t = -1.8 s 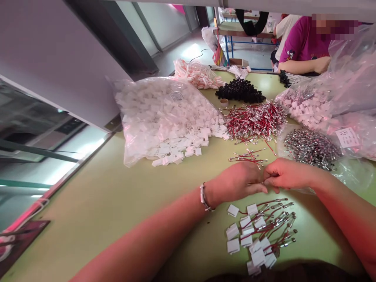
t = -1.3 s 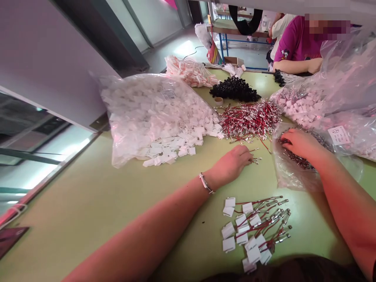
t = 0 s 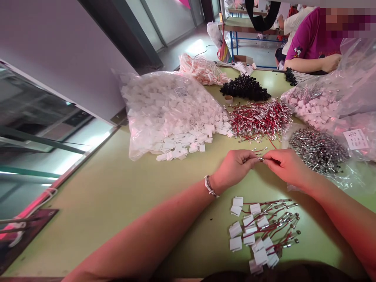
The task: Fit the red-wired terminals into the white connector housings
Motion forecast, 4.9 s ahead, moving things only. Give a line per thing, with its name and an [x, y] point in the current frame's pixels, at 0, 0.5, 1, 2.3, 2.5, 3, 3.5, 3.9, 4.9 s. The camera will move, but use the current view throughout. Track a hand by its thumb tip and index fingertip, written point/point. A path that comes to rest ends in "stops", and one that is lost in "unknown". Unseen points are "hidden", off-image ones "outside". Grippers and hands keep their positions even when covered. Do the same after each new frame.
white connector housing: hidden hidden hidden [251, 156] [251, 157] [254, 167] [252, 192] stops
red wire with metal terminals: [257, 159] [262, 162] [258, 156] [260, 159] [261, 158] [261, 168] [272, 198] stops
small metal terminal clip: [262, 160] [265, 162] hidden hidden hidden hidden [286, 200] stops
left hand: [257, 159]/[256, 166] [257, 161]/[259, 162] [237, 148]/[229, 147] [252, 156]/[253, 152] [255, 157]/[255, 154] [260, 170]/[256, 167] [256, 156]/[249, 161] [249, 154]/[247, 157] [260, 155]/[260, 159]
right hand: [265, 160]/[262, 165] [268, 165]/[272, 170] [265, 159]/[258, 154] [265, 160]/[265, 165] [266, 158]/[267, 164] [261, 171]/[263, 177] unknown

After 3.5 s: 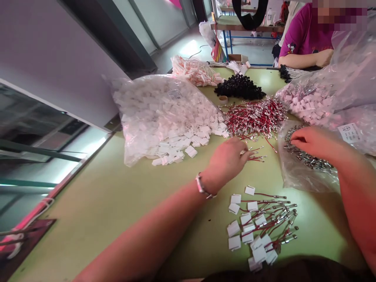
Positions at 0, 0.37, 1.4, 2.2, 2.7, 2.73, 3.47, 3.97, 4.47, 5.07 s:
red wire with metal terminals: hidden [247, 155] [251, 154] [252, 153] [253, 154] [254, 154] [249, 152] [246, 144] hidden hidden
left hand: [251, 155]/[245, 160] [245, 153]/[244, 156] [255, 154]/[256, 158] [254, 155]/[253, 161] [251, 158]/[250, 166] [251, 159]/[250, 167] [245, 150]/[244, 160] [246, 146]/[247, 151] [254, 160]/[251, 170] [244, 153]/[255, 146]

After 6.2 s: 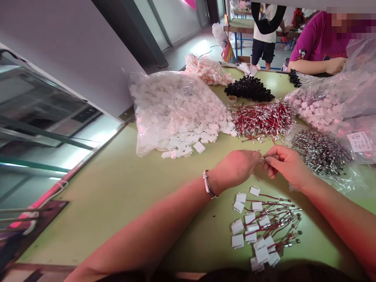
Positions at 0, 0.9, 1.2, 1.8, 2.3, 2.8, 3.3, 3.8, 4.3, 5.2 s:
red wire with metal terminals: [259, 159] [257, 154] [261, 155] [262, 156] [264, 155] [265, 160] [277, 192] [276, 195] [275, 199] [275, 199]
white connector housing: hidden hidden [230, 138] [225, 133] [255, 152] [260, 159] [265, 187] [263, 211] stops
white connector housing: hidden hidden hidden hidden hidden hidden hidden hidden [231, 138] [253, 153]
red wire with metal terminals: hidden hidden hidden hidden hidden hidden hidden [245, 161] [250, 160] [259, 158]
left hand: [255, 164]/[256, 166] [236, 139]/[236, 136] [230, 140]/[232, 140] [225, 136]/[227, 140] [254, 152]/[255, 148] [261, 160]/[261, 159] [262, 193]/[267, 192] [222, 139]/[217, 140] [232, 140]/[233, 140] [254, 152]/[253, 151]
right hand: [263, 160]/[266, 162] [268, 156]/[264, 158] [271, 157]/[267, 159] [272, 156]/[269, 160] [273, 155]/[269, 158] [269, 158]/[268, 163] [269, 162]/[268, 168] [254, 166]/[255, 169] [254, 165]/[255, 167] [264, 160]/[267, 163]

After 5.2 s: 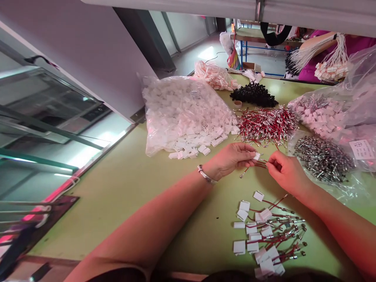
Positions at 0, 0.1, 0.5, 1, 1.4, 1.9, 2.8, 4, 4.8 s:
white connector housing: [257, 157] [259, 159] [260, 164] [254, 152] [257, 157] [257, 165] [259, 171] [255, 201] [255, 201]
red wire with metal terminals: [263, 162] [263, 163] [264, 166] [263, 160] [263, 163] [262, 168] [263, 173] [272, 204] [272, 204]
left hand: [258, 156]/[257, 155] [261, 157]/[257, 156] [264, 164]/[256, 163] [254, 150]/[251, 148] [259, 156]/[254, 155] [263, 164]/[256, 164] [268, 170]/[259, 169] [218, 143]/[216, 143] [271, 158]/[271, 163]
right hand: [268, 165]/[270, 167] [267, 165]/[269, 168] [266, 169]/[267, 175] [270, 162]/[270, 167] [268, 166]/[268, 171] [267, 174]/[270, 182] [265, 177]/[266, 181] [284, 161]/[276, 160] [271, 165]/[269, 166]

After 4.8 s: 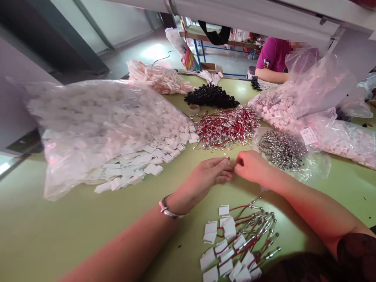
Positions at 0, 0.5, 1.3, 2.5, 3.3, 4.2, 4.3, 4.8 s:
white connector housing: hidden hidden hidden hidden [212, 160] [225, 172] [225, 171] [225, 197]
red wire with metal terminals: hidden [217, 162] [228, 167] [232, 158] [226, 166] [232, 173] [233, 172] [241, 201]
left hand: [232, 162]/[235, 166] [217, 153]/[224, 162] [225, 167]/[228, 174] [157, 171]/[155, 170] [211, 155]/[212, 158] [227, 171]/[225, 171] [221, 165]/[219, 159] [219, 172]/[217, 169]
right hand: [237, 167]/[236, 169] [260, 146]/[264, 147] [233, 165]/[233, 170] [242, 159]/[239, 160] [233, 168]/[235, 175] [231, 174]/[234, 181] [232, 177]/[234, 183] [231, 166]/[232, 168]

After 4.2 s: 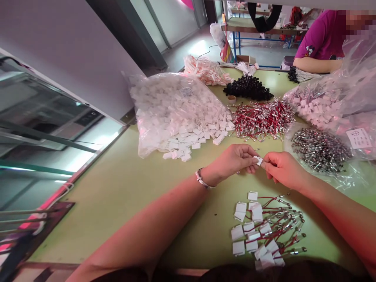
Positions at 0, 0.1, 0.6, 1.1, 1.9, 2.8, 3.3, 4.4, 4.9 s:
white connector housing: [258, 161] [258, 160] [255, 184] [255, 184] [255, 184] [255, 184] [255, 184] [255, 184] hidden
red wire with metal terminals: [264, 163] [265, 162] [269, 191] [269, 191] [269, 191] [269, 191] [269, 191] [269, 191] hidden
white connector housing: hidden hidden hidden hidden [225, 138] [256, 161] [258, 161] [254, 189] [254, 189]
red wire with metal terminals: hidden hidden [253, 158] [256, 157] [262, 154] [261, 161] [262, 162] [269, 195] [269, 195]
left hand: [261, 160]/[258, 160] [255, 153]/[253, 147] [250, 160]/[248, 157] [253, 154]/[251, 150] [228, 141]/[228, 140] [258, 159]/[257, 161] [261, 160]/[258, 161] [253, 156]/[255, 154] [276, 195]/[268, 193]
right hand: [263, 164]/[265, 171] [263, 167]/[265, 173] [262, 156]/[262, 159] [267, 155]/[268, 159] [270, 155]/[270, 158] [265, 160]/[265, 165] [263, 161]/[263, 165] [266, 156]/[263, 157] [297, 146]/[301, 151]

